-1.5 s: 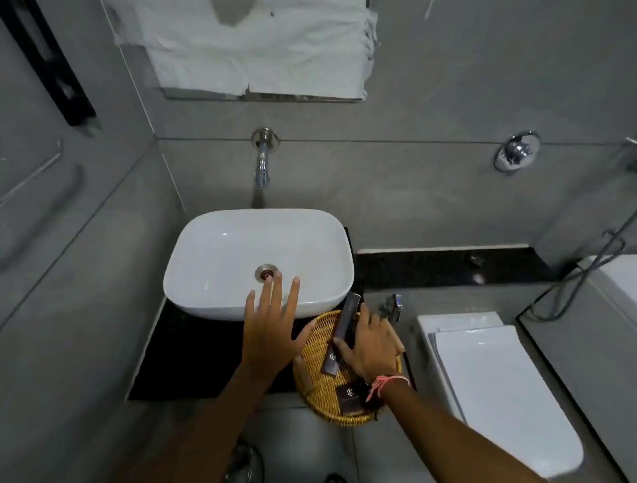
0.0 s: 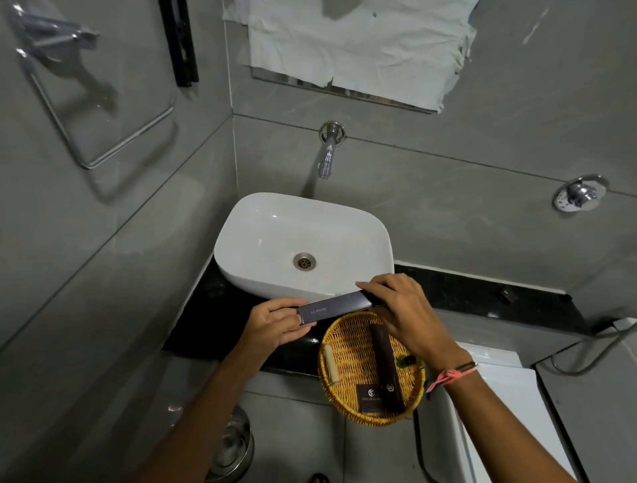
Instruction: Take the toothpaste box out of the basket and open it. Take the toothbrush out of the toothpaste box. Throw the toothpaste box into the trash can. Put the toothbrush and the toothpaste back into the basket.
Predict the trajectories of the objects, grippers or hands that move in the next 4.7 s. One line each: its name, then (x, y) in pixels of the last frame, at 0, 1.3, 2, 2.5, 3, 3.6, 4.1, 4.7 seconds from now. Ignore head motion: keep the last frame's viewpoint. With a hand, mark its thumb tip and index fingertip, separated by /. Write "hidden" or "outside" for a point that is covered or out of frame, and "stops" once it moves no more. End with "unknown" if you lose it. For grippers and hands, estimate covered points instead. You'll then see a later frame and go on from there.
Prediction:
long dark toothpaste box: (336, 306) (363, 296) (266, 379) (255, 421) (223, 453) hidden hidden hidden
white toothbrush: hidden (266, 328) (174, 429) outside (181, 482) (194, 458) (300, 348) (383, 339)
small toothpaste tube: hidden (243, 343) (155, 460) outside outside (189, 470) (248, 355) (349, 333)
left hand: (304, 318)/(306, 304) (239, 341)/(241, 335) (152, 458)/(153, 448) outside outside (184, 470)/(184, 463) (261, 365)/(250, 332) (353, 338)/(353, 331)
right hand: (375, 309)/(361, 281) (392, 314)/(385, 283) (248, 403)/(260, 380) (235, 424)/(239, 422) (237, 454)/(229, 453) (215, 454)/(207, 449) (301, 355)/(287, 352) (389, 338)/(383, 339)

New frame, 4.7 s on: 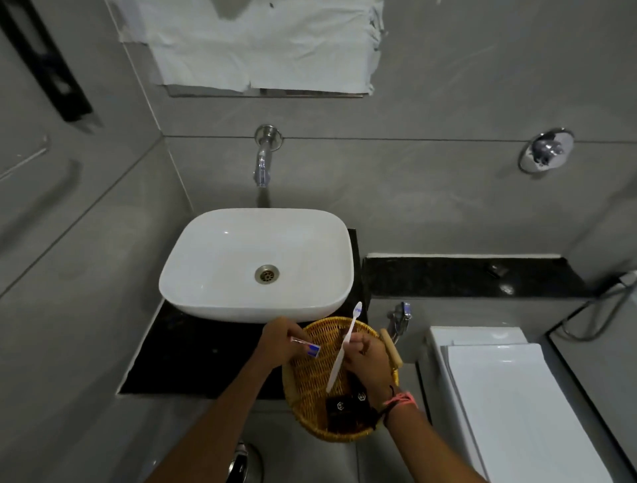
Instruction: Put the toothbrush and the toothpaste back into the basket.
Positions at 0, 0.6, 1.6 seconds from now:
small toothpaste tube: (306, 347) (315, 357) (317, 362)
left hand: (309, 351)/(310, 344) (309, 353)/(315, 342) (319, 351)/(326, 343)

